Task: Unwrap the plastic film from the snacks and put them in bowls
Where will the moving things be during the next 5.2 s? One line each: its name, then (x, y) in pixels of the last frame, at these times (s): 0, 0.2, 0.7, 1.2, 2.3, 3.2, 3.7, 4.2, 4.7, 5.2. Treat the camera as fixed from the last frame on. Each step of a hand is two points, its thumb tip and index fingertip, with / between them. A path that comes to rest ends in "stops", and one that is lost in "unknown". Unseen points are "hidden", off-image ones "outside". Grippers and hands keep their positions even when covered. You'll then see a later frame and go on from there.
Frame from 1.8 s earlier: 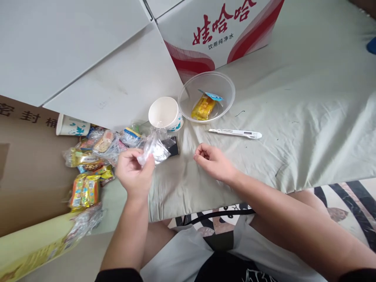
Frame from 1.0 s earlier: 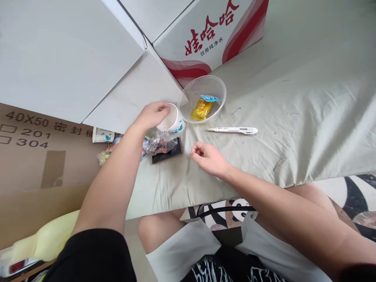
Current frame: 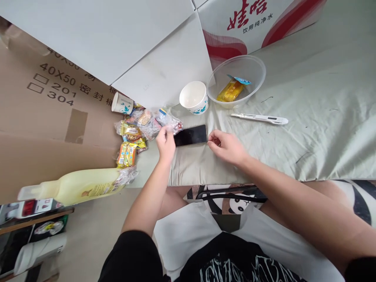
brown cookie packets: (170, 125) (165, 124) (203, 134) (191, 140) (200, 162) (203, 163) (201, 164) (209, 146) (209, 144) (200, 138)
large sheet of clear plastic film: (169, 122) (163, 122) (200, 131) (186, 139) (196, 158) (198, 158) (196, 160) (203, 154) (205, 155) (198, 140)
white utility knife: (261, 118) (261, 118) (261, 118) (261, 118) (208, 155) (211, 156) (236, 133) (252, 122) stops
left hand: (169, 126)/(173, 129) (149, 124)/(157, 121) (197, 142)/(195, 139) (184, 139)/(179, 129) (197, 153)/(201, 150) (198, 154)/(203, 151) (195, 155)/(199, 153) (191, 145)/(196, 139) (197, 148)/(198, 135) (176, 131)/(176, 132)
right hand: (210, 144)/(211, 144) (208, 143)/(209, 141) (200, 144)/(206, 132) (223, 132)/(221, 131) (208, 154)/(201, 157) (209, 157)/(207, 156) (234, 135)/(234, 134) (204, 153)/(201, 139) (204, 151)/(204, 129) (212, 138)/(207, 131)

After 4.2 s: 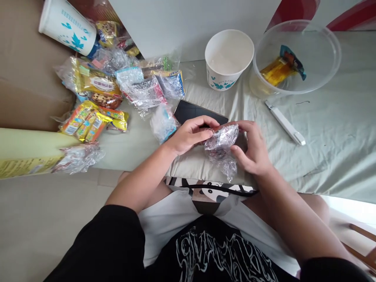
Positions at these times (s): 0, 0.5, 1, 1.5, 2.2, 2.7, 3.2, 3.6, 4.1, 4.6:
brown cookie packets: (221, 136) (217, 133) (206, 122) (214, 131) (216, 147) (252, 144) (267, 107) (285, 62) stops
large sheet of clear plastic film: (222, 147) (221, 148) (215, 125) (235, 122) (220, 135) (172, 122) (188, 129) (203, 176) (229, 139) (232, 131)
left hand: (216, 133)/(217, 125) (222, 139)/(221, 120) (190, 104)/(186, 105) (214, 138)/(210, 130) (203, 108)/(194, 131) (104, 81)/(107, 96) (159, 93)/(155, 116) (185, 155)/(183, 157) (197, 125)/(200, 107) (199, 115)/(189, 95)
right hand: (228, 147)/(229, 128) (221, 144)/(232, 114) (240, 130)/(236, 118) (250, 124)/(270, 97) (232, 138)/(230, 122) (284, 121)/(250, 115) unknown

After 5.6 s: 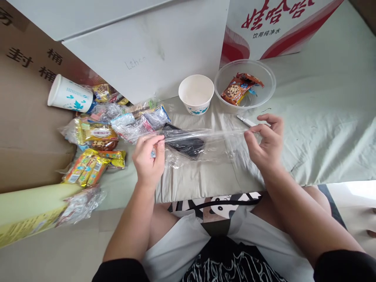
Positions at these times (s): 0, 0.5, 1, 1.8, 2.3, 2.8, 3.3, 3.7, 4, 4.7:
large sheet of clear plastic film: (203, 146) (216, 165) (213, 181) (225, 159) (210, 160) (209, 156) (209, 157) (210, 157) (212, 156) (209, 154)
left hand: (163, 142)/(164, 138) (159, 153)/(160, 165) (180, 142)/(194, 145) (213, 190)/(211, 140) (200, 149)/(208, 155) (200, 150)/(199, 144) (201, 150)/(198, 143) (195, 145)/(184, 133) (195, 150)/(184, 133) (198, 152)/(198, 147)
right hand: (244, 131)/(245, 135) (284, 124)/(259, 124) (218, 163)/(220, 164) (217, 147)/(223, 149) (213, 154)/(217, 155) (213, 152)/(218, 151) (214, 151)/(219, 151) (218, 146)/(222, 127) (223, 142)/(223, 145) (223, 143)/(218, 144)

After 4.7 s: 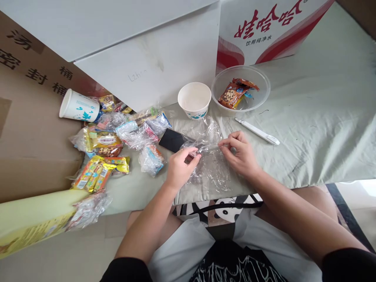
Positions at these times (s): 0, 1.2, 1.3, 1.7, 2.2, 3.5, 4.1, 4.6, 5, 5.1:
large sheet of clear plastic film: (209, 157) (210, 172) (210, 169) (209, 165) (213, 167) (213, 168) (214, 171) (213, 169) (204, 167) (208, 168)
left hand: (198, 155)/(198, 151) (195, 153)/(186, 158) (197, 156)/(192, 152) (199, 153)/(198, 154) (199, 154)/(198, 155) (201, 159)/(201, 160) (184, 144)/(200, 166) (206, 167)/(204, 163) (197, 162)/(193, 149) (201, 170)/(200, 158)
right hand: (222, 146)/(218, 147) (213, 158)/(217, 158) (214, 155)/(219, 161) (212, 159)/(211, 158) (217, 150)/(217, 154) (215, 153)/(216, 156) (218, 150)/(217, 160) (214, 158)/(217, 155) (212, 157)/(216, 155) (215, 154)/(219, 153)

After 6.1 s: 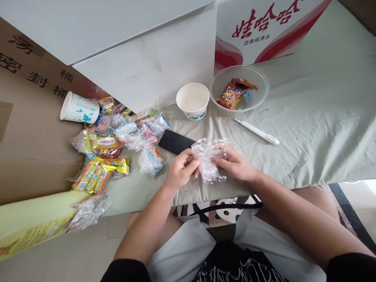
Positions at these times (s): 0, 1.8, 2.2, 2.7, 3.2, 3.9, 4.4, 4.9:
large sheet of clear plastic film: (209, 160) hidden hidden hidden hidden hidden (192, 109) (192, 109)
white utility knife: (257, 132) (257, 132) (257, 132) (257, 132) (257, 132) (227, 141) (219, 156) (222, 160)
blue and yellow snack packets: (157, 125) (157, 125) (157, 125) (157, 125) (156, 121) (191, 149) (190, 146) (184, 142)
crinkled clear plastic film: (157, 125) (157, 125) (157, 125) (157, 125) (156, 121) (190, 149) (192, 148) (187, 141)
left hand: (201, 159)/(201, 159) (193, 100)/(196, 98) (186, 88)/(188, 87) (164, 131)/(163, 115) (163, 129)/(158, 112) (200, 155)/(199, 142) (193, 158)/(182, 134) (190, 154)/(176, 136)
right hand: (209, 159)/(208, 155) (216, 148)/(219, 158) (219, 148)/(222, 158) (222, 146)/(225, 156) (230, 142)/(231, 152) (227, 141)/(219, 135) (214, 158)/(212, 162) (214, 160)/(213, 166)

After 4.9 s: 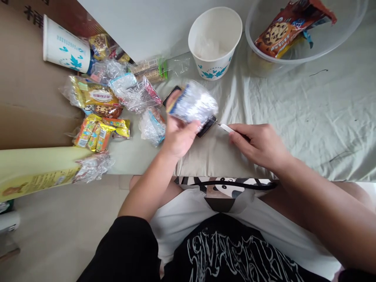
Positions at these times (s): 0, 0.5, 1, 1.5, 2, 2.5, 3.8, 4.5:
white utility knife: (238, 135) (271, 114) stops
blue and yellow snack packets: (193, 106) (220, 133) (216, 139) (216, 138) (219, 131) (215, 134) (206, 141) (238, 142)
crinkled clear plastic film: (196, 106) (225, 134) (216, 139) (207, 137) (221, 131) (208, 132) (193, 160) (197, 171)
left hand: (200, 120)/(184, 94) (224, 152)/(204, 113) (195, 127)/(196, 128) (180, 129)/(169, 111) (209, 137)/(205, 123) (191, 141)/(192, 145) (189, 124)/(185, 130) (192, 136)/(186, 141)
right hand: (229, 133)/(225, 140) (253, 116)/(245, 110) (234, 141)/(222, 130) (243, 134)/(232, 135) (243, 135)/(238, 121) (239, 135)/(234, 128) (213, 159)/(197, 152) (234, 140)/(239, 126)

